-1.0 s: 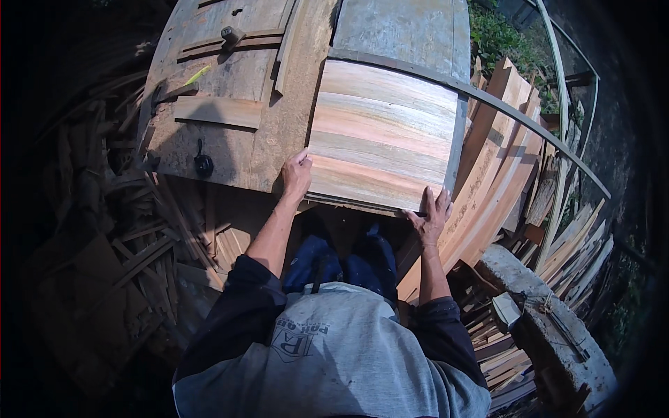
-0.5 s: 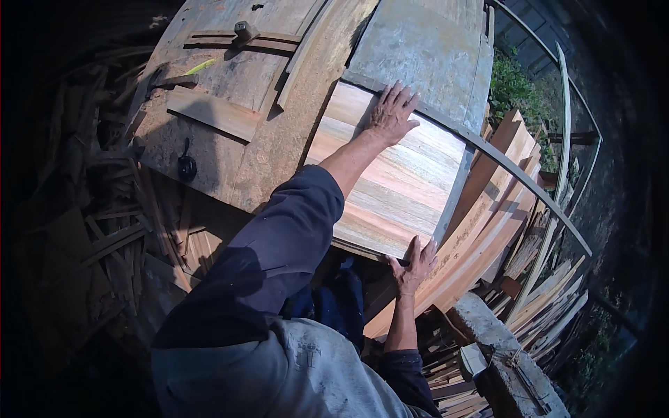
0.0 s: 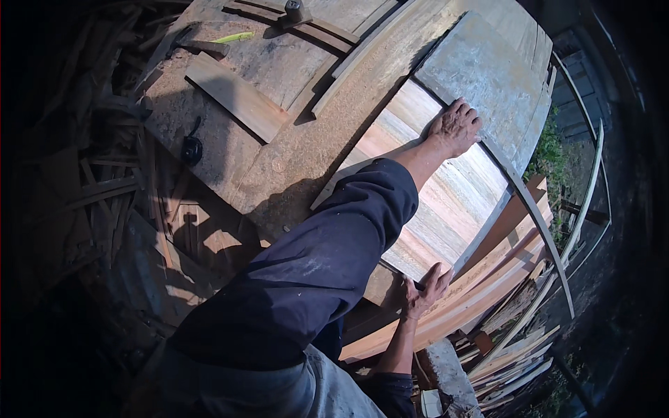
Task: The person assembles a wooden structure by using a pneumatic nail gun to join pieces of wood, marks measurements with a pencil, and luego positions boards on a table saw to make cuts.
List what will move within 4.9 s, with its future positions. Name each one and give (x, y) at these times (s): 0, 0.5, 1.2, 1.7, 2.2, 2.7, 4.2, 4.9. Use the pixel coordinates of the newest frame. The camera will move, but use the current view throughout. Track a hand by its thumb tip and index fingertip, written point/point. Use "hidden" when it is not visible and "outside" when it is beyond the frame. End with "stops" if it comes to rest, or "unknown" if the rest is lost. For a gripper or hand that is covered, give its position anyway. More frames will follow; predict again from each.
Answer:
striped glued wooden panel: (418, 186) (423, 176) (430, 165) (439, 151) (439, 138) (445, 130) (456, 116) (458, 112)
grey saw sled with long fence strip: (476, 96) (476, 89) (485, 87) (489, 73) (486, 64) (487, 59) (489, 54) (491, 50)
left hand: (478, 140)/(477, 122) (482, 128)/(479, 112) (484, 118)/(483, 103) (488, 108)/(486, 94) (490, 100)/(485, 88) (491, 95)/(486, 83) (494, 85)/(489, 75) (496, 81)/(490, 72)
right hand: (403, 275)/(441, 264) (412, 265)/(450, 253) unknown

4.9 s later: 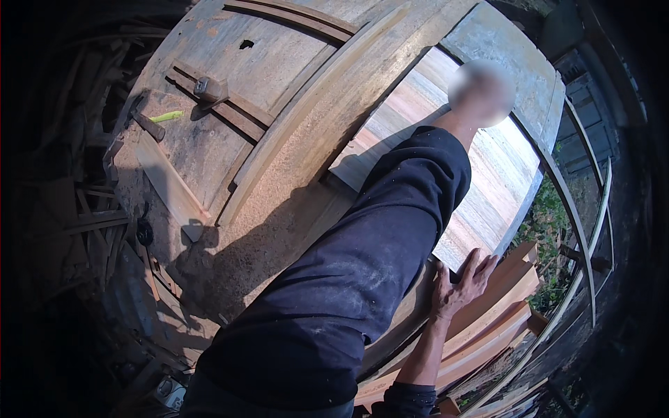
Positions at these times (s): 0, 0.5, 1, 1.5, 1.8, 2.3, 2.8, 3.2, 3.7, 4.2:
striped glued wooden panel: (444, 162) (446, 157) (449, 152) (449, 148) (448, 143) (449, 144) (441, 196) (355, 299) (308, 331) (284, 312)
grey saw sled with long fence strip: (502, 63) (503, 59) (506, 59) (506, 57) (505, 55) (521, 77) (529, 122) (470, 226) (394, 265) (394, 265)
left hand: (508, 107)/(501, 92) (508, 104)/(502, 88) (509, 101)/(503, 86) (509, 98)/(503, 83) (510, 94)/(504, 80) (508, 87)/(502, 74) (488, 121)/(486, 100) (410, 231)/(416, 208) (268, 297)/(249, 266) (226, 289)/(231, 265)
right hand: (442, 262)/(480, 249) (446, 259)/(475, 244) (448, 255)/(473, 240) (454, 251)/(477, 236) (455, 245)/(480, 232) (455, 243)/(478, 233) (421, 281)/(439, 280) (340, 362)/(352, 362) (337, 372)/(359, 375) outside

